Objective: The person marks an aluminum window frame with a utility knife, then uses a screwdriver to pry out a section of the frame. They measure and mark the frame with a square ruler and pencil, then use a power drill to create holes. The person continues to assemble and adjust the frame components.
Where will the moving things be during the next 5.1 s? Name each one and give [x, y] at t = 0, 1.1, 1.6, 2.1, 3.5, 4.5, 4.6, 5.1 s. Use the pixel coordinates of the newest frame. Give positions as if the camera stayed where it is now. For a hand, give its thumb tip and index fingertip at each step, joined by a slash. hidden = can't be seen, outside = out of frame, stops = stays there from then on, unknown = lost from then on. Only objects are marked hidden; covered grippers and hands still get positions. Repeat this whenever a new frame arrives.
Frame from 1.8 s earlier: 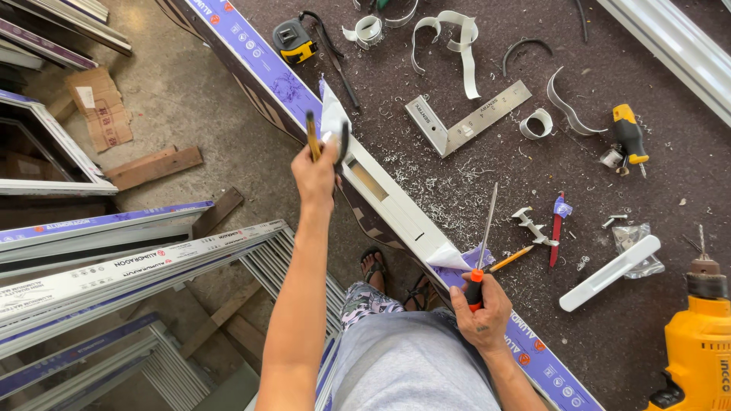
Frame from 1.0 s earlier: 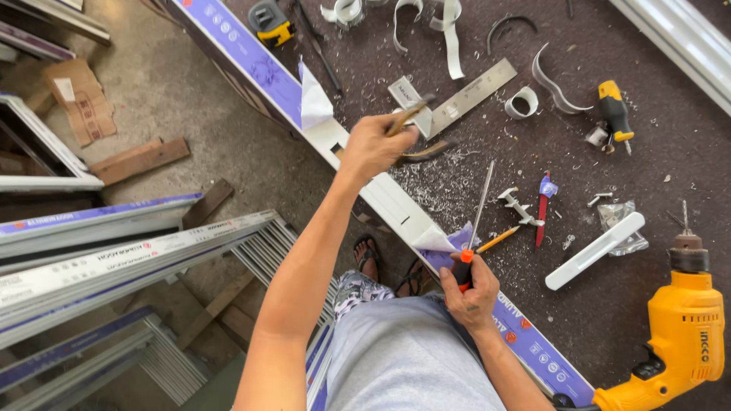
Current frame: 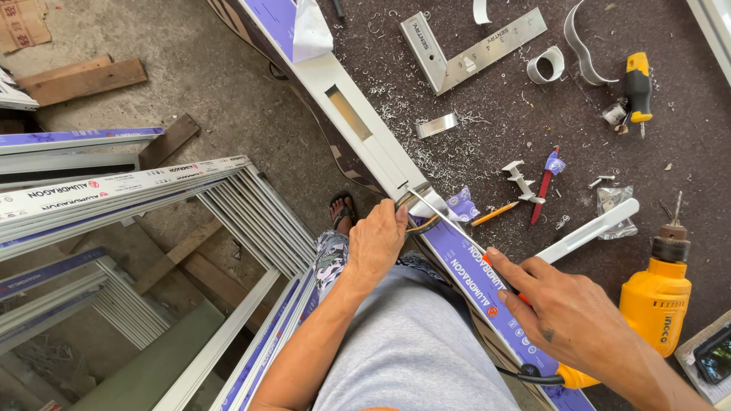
orange and black screwdriver: [477, 248] [459, 246] [469, 235] [468, 255] [463, 248] [455, 243] stops
right hand: [499, 299]/[487, 247] [474, 285]/[466, 247] [490, 281]/[472, 231] [482, 293]/[464, 243] [464, 274]/[455, 235] [459, 263]/[455, 225] [462, 267]/[454, 228] [457, 267]/[450, 230]

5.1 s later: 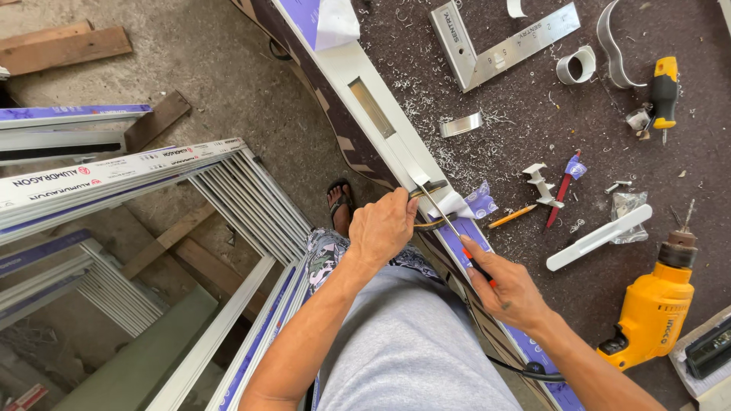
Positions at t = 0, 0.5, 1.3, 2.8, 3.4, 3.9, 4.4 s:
yellow-handled pliers: [423, 205] [419, 202] [420, 203] [412, 196] stops
orange and black screwdriver: [463, 245] [477, 246] [474, 247] [479, 234] stops
left hand: [416, 200]/[401, 207] [412, 196]/[396, 203] [412, 195]/[396, 202] [403, 190]/[387, 199] stops
right hand: [466, 267]/[460, 229] [493, 280]/[479, 232] [476, 272]/[469, 232] [503, 264]/[481, 218] [492, 273]/[478, 229] [502, 270]/[487, 232] [497, 267]/[485, 226]

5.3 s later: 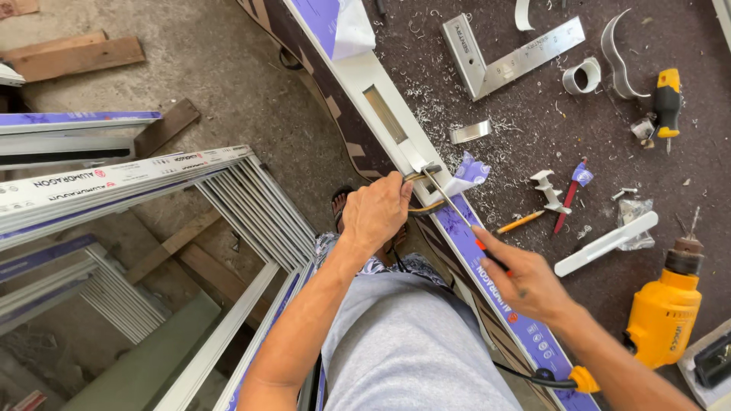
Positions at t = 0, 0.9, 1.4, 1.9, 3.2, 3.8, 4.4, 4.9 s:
yellow-handled pliers: [420, 190] [416, 186] [415, 185] [414, 183] [410, 182] [408, 178] [403, 177] [403, 174]
orange and black screwdriver: [474, 235] [473, 231] [480, 225] [473, 228] [472, 225] [476, 227] [459, 227] [450, 221]
left hand: [409, 183]/[394, 189] [405, 177]/[390, 185] [405, 175]/[390, 183] [405, 174]/[388, 182] [401, 171]/[384, 180] [398, 170]/[384, 177] stops
right hand: [475, 259]/[469, 218] [480, 260]/[468, 214] [498, 261]/[488, 226] [475, 252]/[464, 209] [484, 257]/[474, 216] [488, 256]/[477, 210] [464, 247]/[455, 204] [458, 245]/[451, 203]

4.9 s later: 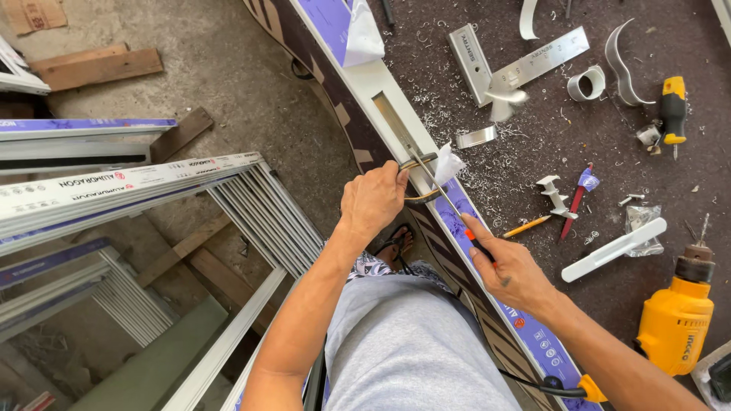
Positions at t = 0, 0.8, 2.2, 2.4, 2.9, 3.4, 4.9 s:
yellow-handled pliers: [416, 179] [428, 227] [488, 96] [490, 90] stops
orange and black screwdriver: [464, 225] [531, 225] [518, 185] [518, 185] [518, 185] [506, 174] [415, 152]
long aluminum profile with purple film and slot: [402, 132] [402, 132] [382, 168] [390, 160] [373, 150] [379, 161] [388, 136]
left hand: [407, 171]/[391, 180] [431, 228]/[423, 207] [514, 94]/[505, 73] [462, 106]/[456, 84] [353, 200]/[353, 193] [379, 169]/[364, 161] [386, 149]/[369, 142]
right hand: [470, 249]/[463, 206] [529, 263]/[555, 230] [496, 300]/[519, 277] [502, 297]/[518, 278] [518, 272]/[526, 255] [505, 197]/[519, 176] [438, 181]/[459, 174]

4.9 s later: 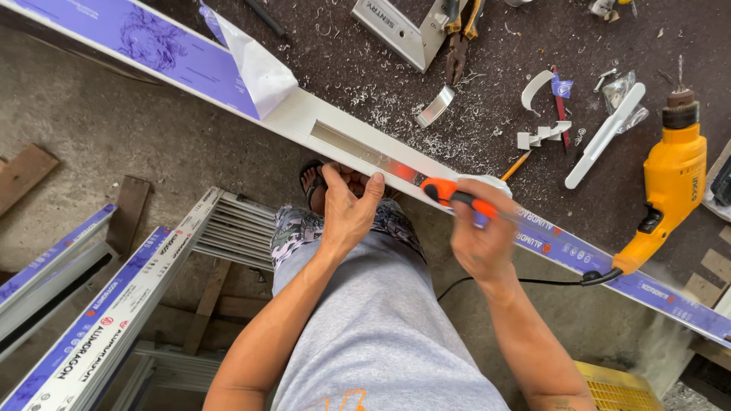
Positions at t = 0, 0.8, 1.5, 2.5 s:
orange and black screwdriver: [425, 183] [526, 64] [505, 57] [505, 57]
long aluminum profile with purple film and slot: [371, 155] [374, 166] [367, 170] [342, 154]
thin dark metal file: [266, 18] [266, 18] [266, 18] [441, 109]
left hand: [380, 176]/[354, 169] [383, 185]/[355, 177] [369, 185]/[353, 183] [447, 169]/[428, 160]
right hand: [463, 203]/[482, 186] [513, 114]/[546, 80] [489, 133]/[486, 122] [469, 166]/[450, 142]

